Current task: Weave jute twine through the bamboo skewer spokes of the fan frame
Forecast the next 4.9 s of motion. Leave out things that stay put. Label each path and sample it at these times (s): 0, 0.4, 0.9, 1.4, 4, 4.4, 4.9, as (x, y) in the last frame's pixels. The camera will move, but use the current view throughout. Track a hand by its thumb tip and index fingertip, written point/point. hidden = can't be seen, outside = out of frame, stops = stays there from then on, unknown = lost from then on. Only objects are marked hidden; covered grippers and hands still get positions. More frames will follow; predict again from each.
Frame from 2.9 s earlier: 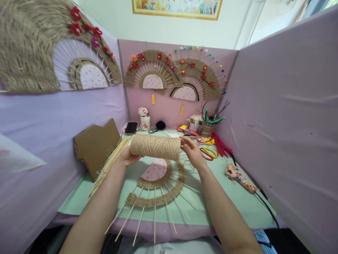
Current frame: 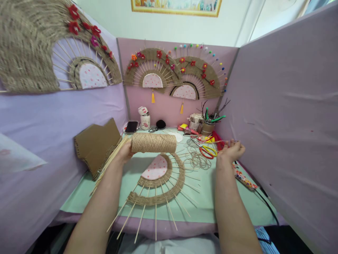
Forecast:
jute twine spool: (154, 143) (155, 142) (157, 145) (153, 144) (166, 141) (163, 139) (156, 133)
loose jute twine strand: (197, 159) (194, 159) (194, 160) (197, 159) (198, 159) (192, 155) (194, 156)
left hand: (138, 141)/(142, 137) (138, 141)/(143, 137) (141, 143)/(146, 139) (138, 142)/(141, 139) (151, 146)/(158, 147) (147, 144)/(151, 147) (144, 144)/(144, 147)
right hand: (238, 143)/(236, 142) (199, 136)/(200, 133) (194, 137)/(193, 143) (233, 141)/(228, 141) (161, 153)/(161, 155) (169, 144)/(168, 150) (208, 133)/(209, 136)

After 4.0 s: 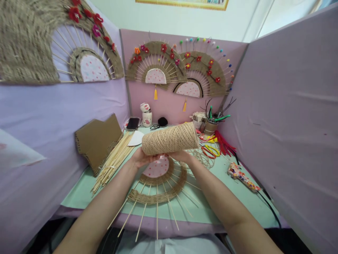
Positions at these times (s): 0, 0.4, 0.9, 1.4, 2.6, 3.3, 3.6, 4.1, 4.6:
jute twine spool: (170, 139) (166, 137) (159, 130) (159, 132) (155, 136) (161, 140) (157, 137) (161, 147) (155, 133)
left hand: (153, 143)/(160, 145) (150, 141)/(153, 144) (146, 141)/(146, 145) (144, 138)/(144, 143) (141, 137)/(140, 143) (145, 140)/(140, 147) (142, 138)/(141, 144) (145, 142)/(144, 148) (142, 137)/(143, 142)
right hand: (163, 151)/(163, 153) (173, 143)/(172, 149) (213, 133)/(214, 136) unknown

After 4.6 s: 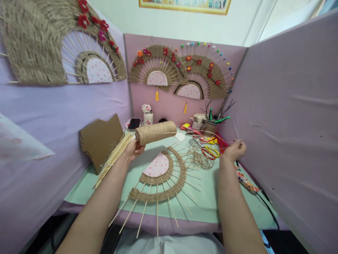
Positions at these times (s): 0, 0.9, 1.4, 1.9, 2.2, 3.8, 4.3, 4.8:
jute twine spool: (156, 133) (163, 135) (166, 136) (160, 135) (161, 137) (148, 129) (158, 133) (166, 148)
right hand: (238, 139)/(232, 141) (170, 155)/(167, 156) (212, 135)/(211, 139) (225, 139)/(220, 138) (200, 138)/(199, 136) (241, 143)/(238, 147) (176, 146)/(173, 142) (197, 136)/(195, 141)

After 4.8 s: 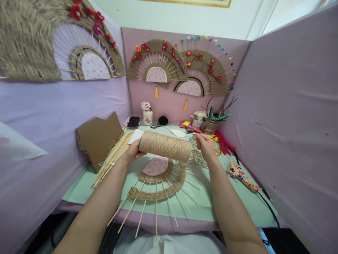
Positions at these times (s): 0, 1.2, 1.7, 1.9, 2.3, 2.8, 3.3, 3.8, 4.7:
jute twine spool: (165, 146) (147, 123) (160, 135) (161, 135) (184, 106) (176, 114) stops
partly woven bamboo fan frame: (160, 176) (160, 176) (160, 176) (160, 176) (160, 176) (160, 176) (160, 176) (164, 181) (146, 161)
loose jute twine strand: (196, 155) (198, 153) (198, 150) (198, 150) (198, 150) (194, 151) (189, 152) (197, 149) (196, 146)
left hand: (147, 138)/(149, 141) (135, 131)/(136, 135) (148, 135)/(149, 134) (149, 136)/(151, 132) (142, 135)/(142, 134) (142, 137)/(143, 136) (154, 149)/(154, 145) (161, 157)/(160, 150) (142, 137)/(144, 135)
right hand: (197, 134)/(195, 139) (228, 135)/(226, 137) (168, 143)/(164, 124) (170, 141)/(166, 125) (178, 113)/(187, 107) (173, 118)/(180, 114) (175, 126)/(177, 124) (188, 154)/(188, 149) (202, 144)/(204, 138)

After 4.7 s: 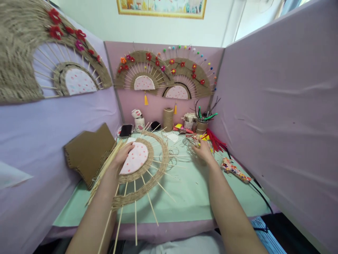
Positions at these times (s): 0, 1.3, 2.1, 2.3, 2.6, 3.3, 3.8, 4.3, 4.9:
partly woven bamboo fan frame: (142, 169) (143, 170) (146, 173) (136, 167) (132, 163) (157, 176) (147, 172) (147, 170) (156, 177)
loose jute twine strand: (189, 148) (189, 152) (195, 150) (190, 153) (191, 153) (194, 153) (190, 153) (191, 151) (194, 152)
left hand: (135, 145)/(137, 143) (138, 146)/(139, 144) (142, 148)/(143, 146) (133, 143)/(135, 143) (130, 143)/(134, 142) (150, 151)/(151, 147) (143, 147)/(144, 143) (144, 147)/(145, 143) (151, 150)/(152, 147)
right hand: (195, 145)/(196, 139) (184, 141)/(182, 141) (176, 146)/(175, 146) (221, 134)/(213, 132) unknown

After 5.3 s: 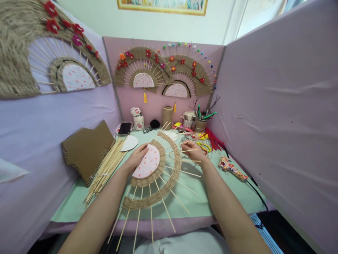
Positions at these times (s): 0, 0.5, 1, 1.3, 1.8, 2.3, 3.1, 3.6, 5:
partly woven bamboo fan frame: (155, 175) (154, 176) (154, 178) (156, 180) (160, 182) (157, 181) (147, 175) (152, 179) (155, 192)
left hand: (150, 148)/(151, 144) (150, 149)/(152, 145) (153, 151)/(154, 148) (155, 153)/(156, 149) (155, 156)/(157, 150) (156, 143)/(160, 142) (147, 143)/(151, 144) (153, 146)/(155, 147) (159, 154)/(161, 154)
right hand: (182, 146)/(182, 147) (183, 144)/(182, 145) (193, 138)/(192, 136) (190, 139)/(189, 139) (176, 144)/(175, 146) (164, 135)/(164, 136) (159, 132)/(159, 134) (162, 131)/(162, 132) (159, 142)/(161, 144)

